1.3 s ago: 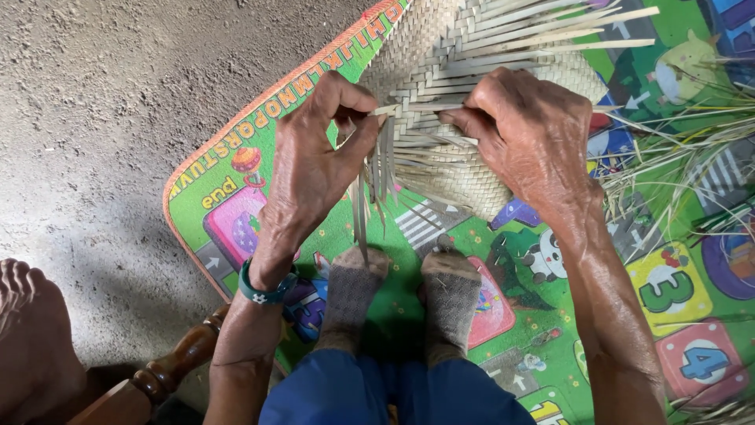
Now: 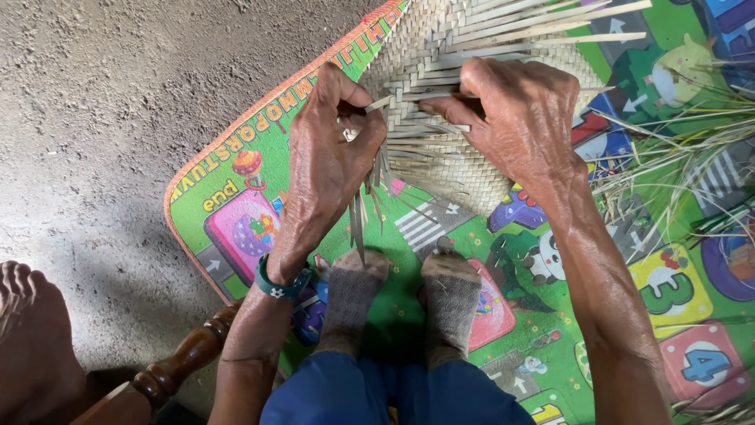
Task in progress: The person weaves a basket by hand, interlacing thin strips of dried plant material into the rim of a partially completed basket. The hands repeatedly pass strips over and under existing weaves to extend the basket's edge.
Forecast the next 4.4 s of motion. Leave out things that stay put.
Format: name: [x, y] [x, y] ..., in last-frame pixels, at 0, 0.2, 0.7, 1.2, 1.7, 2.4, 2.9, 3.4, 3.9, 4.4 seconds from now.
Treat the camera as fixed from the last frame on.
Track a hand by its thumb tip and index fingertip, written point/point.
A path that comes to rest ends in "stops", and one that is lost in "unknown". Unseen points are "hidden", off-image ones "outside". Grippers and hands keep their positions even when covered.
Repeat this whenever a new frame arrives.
partially woven straw basket: [446, 74] [446, 74] [445, 77] [450, 80] [443, 80] [441, 80] [445, 81] [450, 88] [450, 99] [458, 99]
left hand: [375, 115]/[362, 111] [378, 112]/[364, 108] [390, 94]/[373, 97] [410, 110]/[390, 102] [373, 117]/[369, 106] [386, 107]/[384, 110] [377, 109]/[381, 112] [390, 136]/[383, 116] [387, 152]/[387, 154] [382, 151]/[386, 163]
right hand: [424, 103]/[475, 101] [417, 102]/[485, 99] [423, 104]/[496, 99] [429, 113]/[494, 103] [418, 112]/[493, 107] [416, 114]/[490, 109] [426, 113]/[494, 115] [443, 120]/[477, 119] [464, 127]/[474, 131] [454, 149]/[485, 142]

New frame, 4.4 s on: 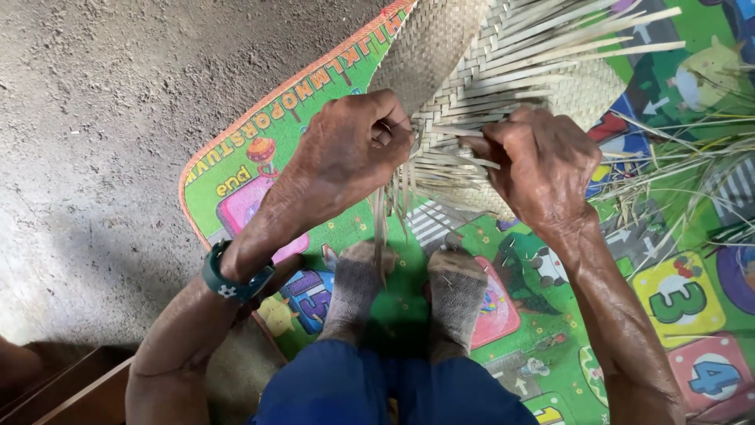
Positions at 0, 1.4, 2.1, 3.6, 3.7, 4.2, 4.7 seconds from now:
partially woven straw basket: [474, 90] [480, 91] [480, 91] [491, 93] [492, 94] [495, 91] [498, 89]
left hand: [396, 139]/[399, 151] [405, 126]/[406, 140] [400, 128]/[400, 137] [413, 141]/[420, 133] [418, 136]/[419, 132] [422, 139]/[425, 132] [441, 141]/[426, 126]
right hand: [468, 140]/[500, 135] [466, 148]/[514, 136] [458, 147]/[513, 137] [472, 150]/[514, 152] [470, 143]/[516, 146] [472, 133]/[519, 148] [466, 129]/[514, 135]

